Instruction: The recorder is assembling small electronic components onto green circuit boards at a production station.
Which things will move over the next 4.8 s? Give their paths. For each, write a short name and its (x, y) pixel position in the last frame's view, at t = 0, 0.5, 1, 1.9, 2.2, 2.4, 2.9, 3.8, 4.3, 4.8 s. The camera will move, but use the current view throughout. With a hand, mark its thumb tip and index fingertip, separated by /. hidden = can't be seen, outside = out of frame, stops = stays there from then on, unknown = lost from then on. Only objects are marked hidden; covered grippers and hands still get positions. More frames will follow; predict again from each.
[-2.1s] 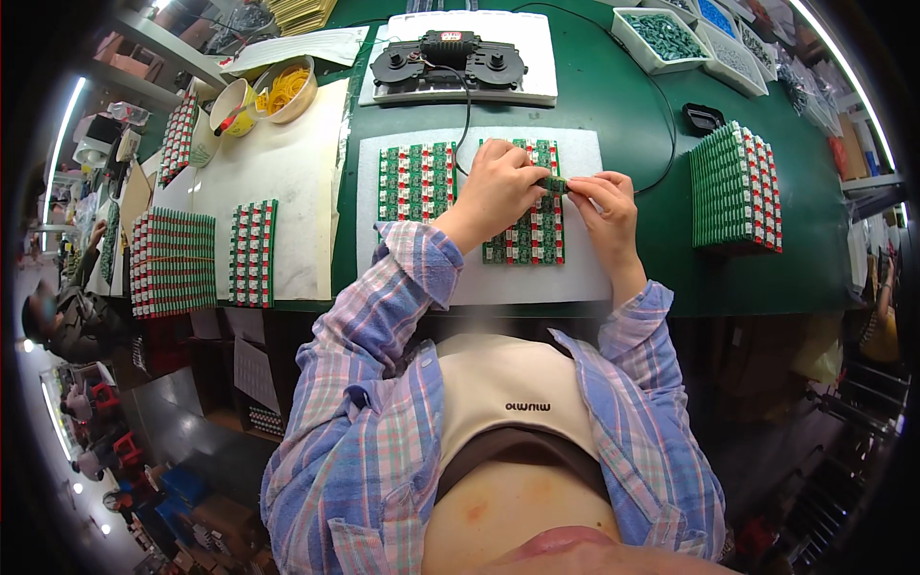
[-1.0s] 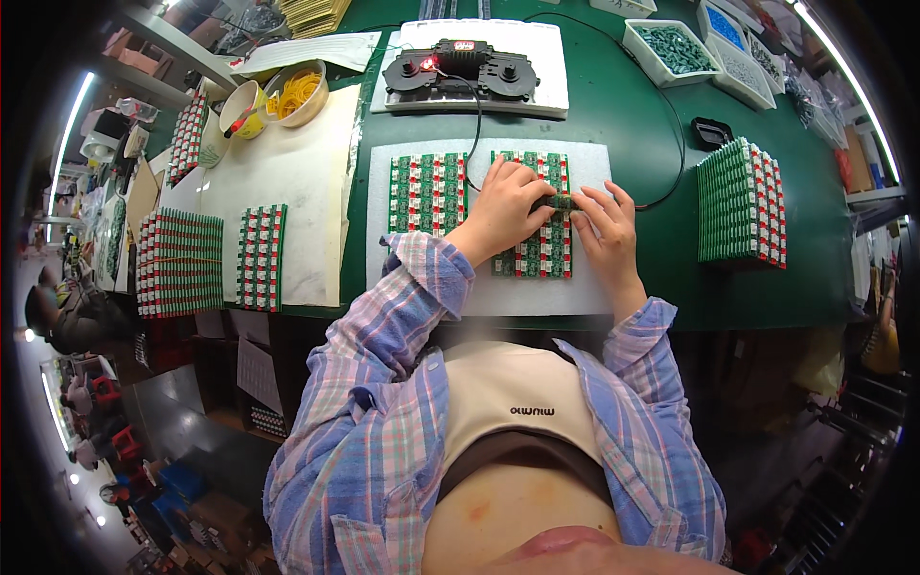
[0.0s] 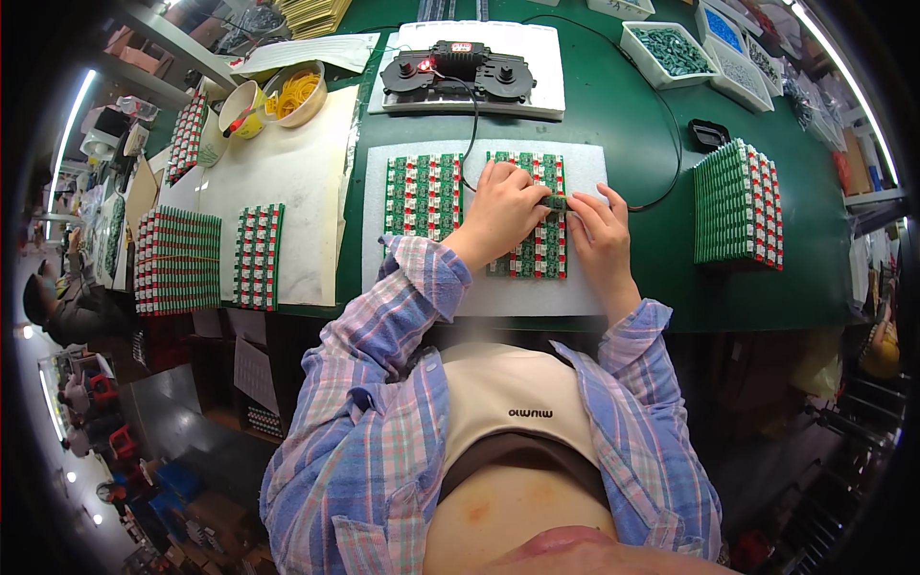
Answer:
small green wired test connector board: (555, 203) (557, 203) (555, 215) (556, 220) (553, 221) (552, 220) (547, 216) (547, 216) (548, 230) (547, 233)
left hand: (543, 208)/(545, 197) (541, 204)/(548, 189) (543, 219)/(550, 206) (543, 226)/(549, 211) (542, 228)/(545, 214) (544, 228)/(546, 213) (532, 224)/(537, 207) (536, 220)/(540, 205) (533, 236)/(540, 222) (533, 241)/(539, 225)
right hand: (573, 219)/(567, 201) (574, 213)/(570, 200) (576, 228)/(572, 218) (571, 236)/(569, 222) (568, 238)/(565, 219) (572, 236)/(566, 216) (566, 232)/(560, 212) (568, 228)/(562, 215) (567, 242)/(563, 231) (564, 247)/(559, 233)

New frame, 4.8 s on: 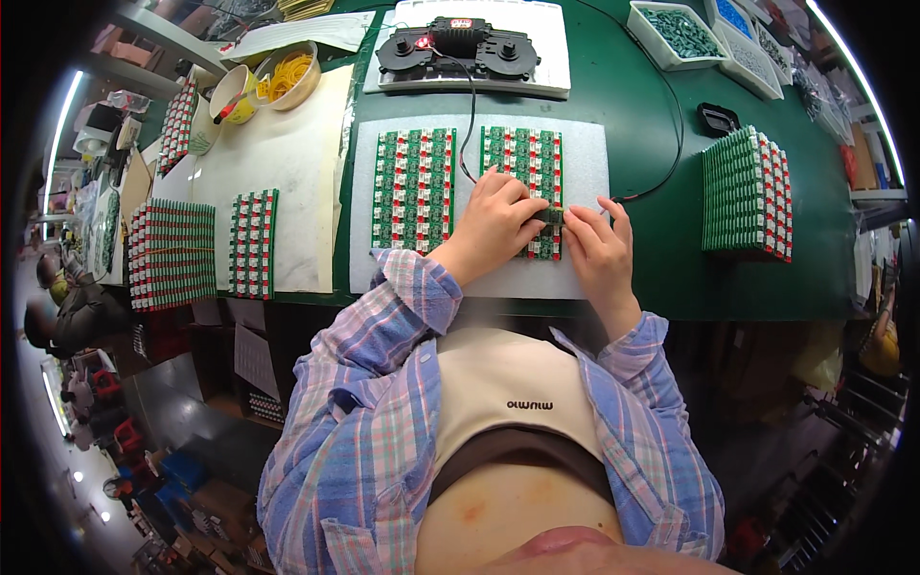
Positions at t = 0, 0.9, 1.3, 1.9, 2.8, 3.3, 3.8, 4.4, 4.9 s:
small green wired test connector board: (551, 216) (551, 215) (552, 215) (550, 216) (551, 233) stops
right hand: (568, 230)/(563, 216) (571, 231)/(566, 212) (572, 230)/(567, 211) (572, 228)/(566, 215) (568, 246)/(564, 234) stops

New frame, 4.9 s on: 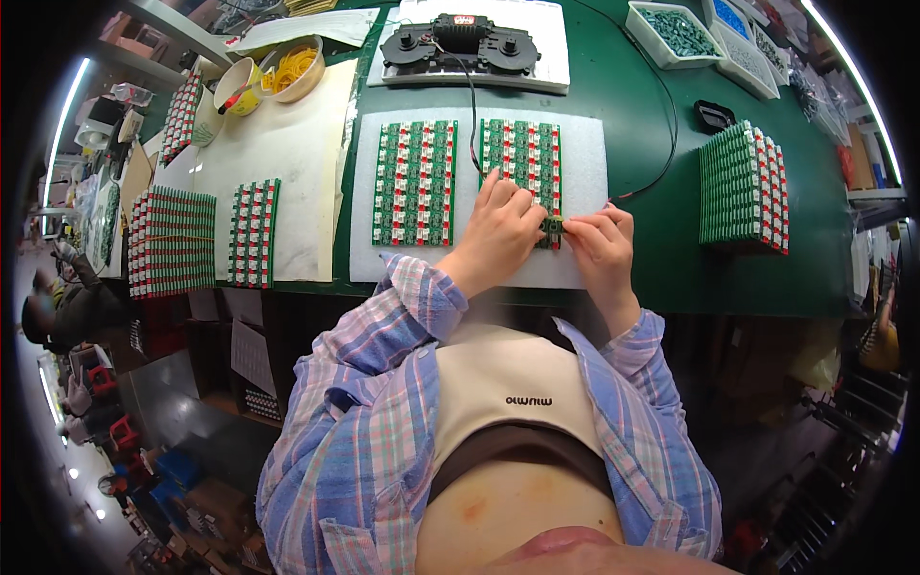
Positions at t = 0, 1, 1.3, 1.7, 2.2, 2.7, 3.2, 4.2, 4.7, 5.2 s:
small green wired test connector board: (551, 226) (549, 240) (547, 238) (546, 237) (545, 235) (546, 235) (547, 236) (548, 235) (533, 227) (522, 232)
left hand: (534, 229)/(542, 212) (534, 246)/(543, 230) (532, 246)/(540, 229) (531, 248)/(543, 227) (527, 244)/(541, 223) (528, 244)/(538, 224) (528, 240)/(537, 224) (526, 237)/(533, 225) (510, 232)/(525, 215) (502, 243)/(513, 227)
right hand: (568, 234)/(566, 222) (567, 252)/(562, 240) (564, 256)/(557, 239) (563, 252)/(555, 232) (559, 249)/(556, 232) (561, 251)/(558, 236) (564, 248)/(561, 238) (564, 250)/(563, 237) (554, 240)/(550, 228) (540, 246)/(536, 235)

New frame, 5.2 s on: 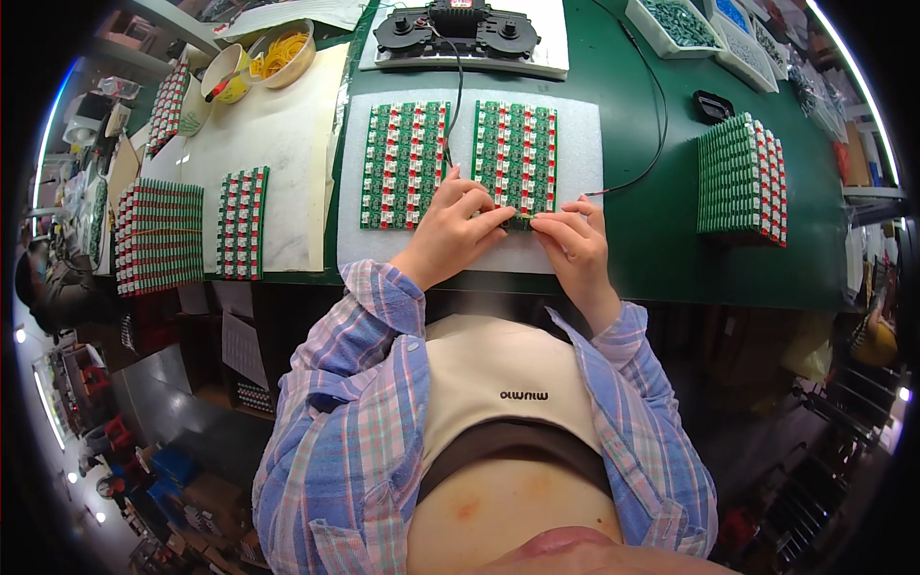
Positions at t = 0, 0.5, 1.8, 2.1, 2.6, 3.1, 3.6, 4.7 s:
left hand: (498, 231)/(509, 215) (500, 228)/(510, 211) (498, 230)/(511, 208) (497, 230)/(510, 208) (500, 228)/(511, 210) (499, 211)/(510, 196) stops
right hand: (537, 234)/(533, 224) (532, 239)/(528, 222) (536, 238)/(532, 221) (535, 239)/(530, 222) (536, 235)/(532, 224) (538, 216)/(536, 206) (532, 224)/(527, 211) (539, 221)/(533, 204)

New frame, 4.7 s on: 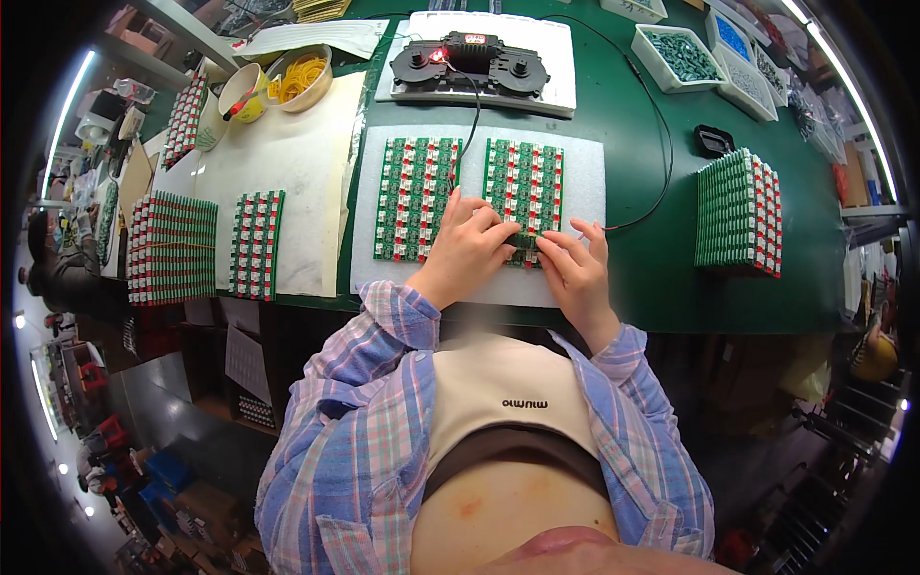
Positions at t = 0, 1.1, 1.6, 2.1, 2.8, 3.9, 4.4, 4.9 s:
small green wired test connector board: (525, 240) (528, 223) (526, 224) (527, 222) (525, 223) (527, 224) (526, 206) (522, 206)
left hand: (507, 247)/(515, 229) (509, 229)/(518, 213) (511, 231)/(519, 215) (508, 229)/(516, 213) (511, 230)/(516, 215) (510, 227)/(517, 213) (510, 211)/(518, 197) (510, 212)/(516, 197)
right hand: (543, 256)/(539, 241) (547, 235)/(543, 226) (543, 236)/(540, 225) (536, 242)/(534, 225) (544, 235)/(542, 223) (545, 234)/(542, 223) (545, 220)/(541, 209) (537, 225)/(534, 208)

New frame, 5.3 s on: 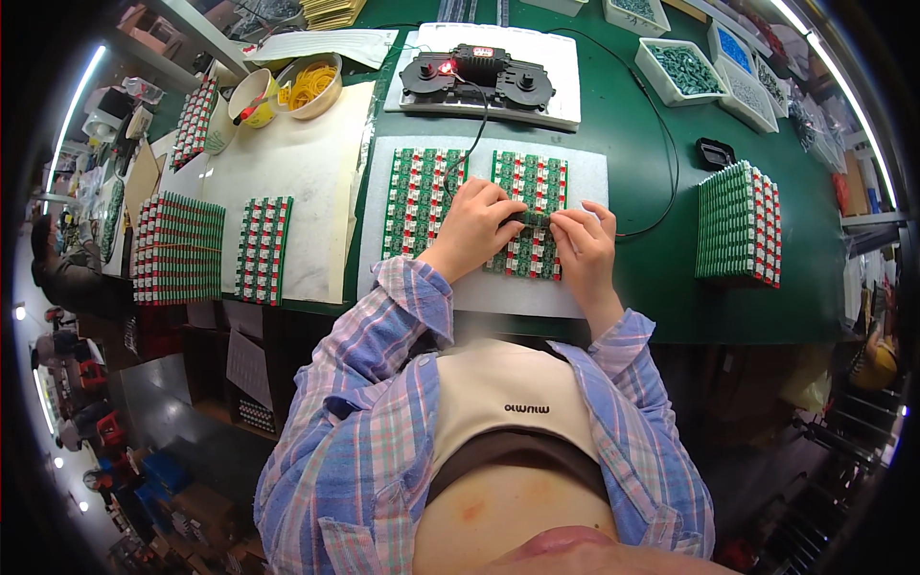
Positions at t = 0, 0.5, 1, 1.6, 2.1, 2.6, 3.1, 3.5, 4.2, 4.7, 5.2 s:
small green wired test connector board: (533, 218) (530, 217) (531, 218) (535, 200) (531, 202) (528, 201) (530, 203) (530, 203) (533, 202) (532, 187) (529, 184)
left hand: (515, 223)/(521, 209) (516, 222)/(523, 209) (514, 222)/(521, 209) (519, 204)/(527, 190) (518, 205)/(525, 192) (517, 206)/(524, 192) (516, 207)/(522, 193) (515, 207)/(521, 192) (521, 204)/(527, 192) (519, 191)/(527, 177) (517, 191)/(523, 177)
right hand: (555, 230)/(552, 218) (551, 232)/(546, 220) (549, 231)/(545, 219) (553, 213)/(549, 204) (549, 215)/(546, 204) (543, 218)/(542, 202) (550, 214)/(547, 202) (548, 216)/(544, 203) (551, 211)/(547, 203) (550, 197)/(546, 186) (542, 202)/(542, 188)

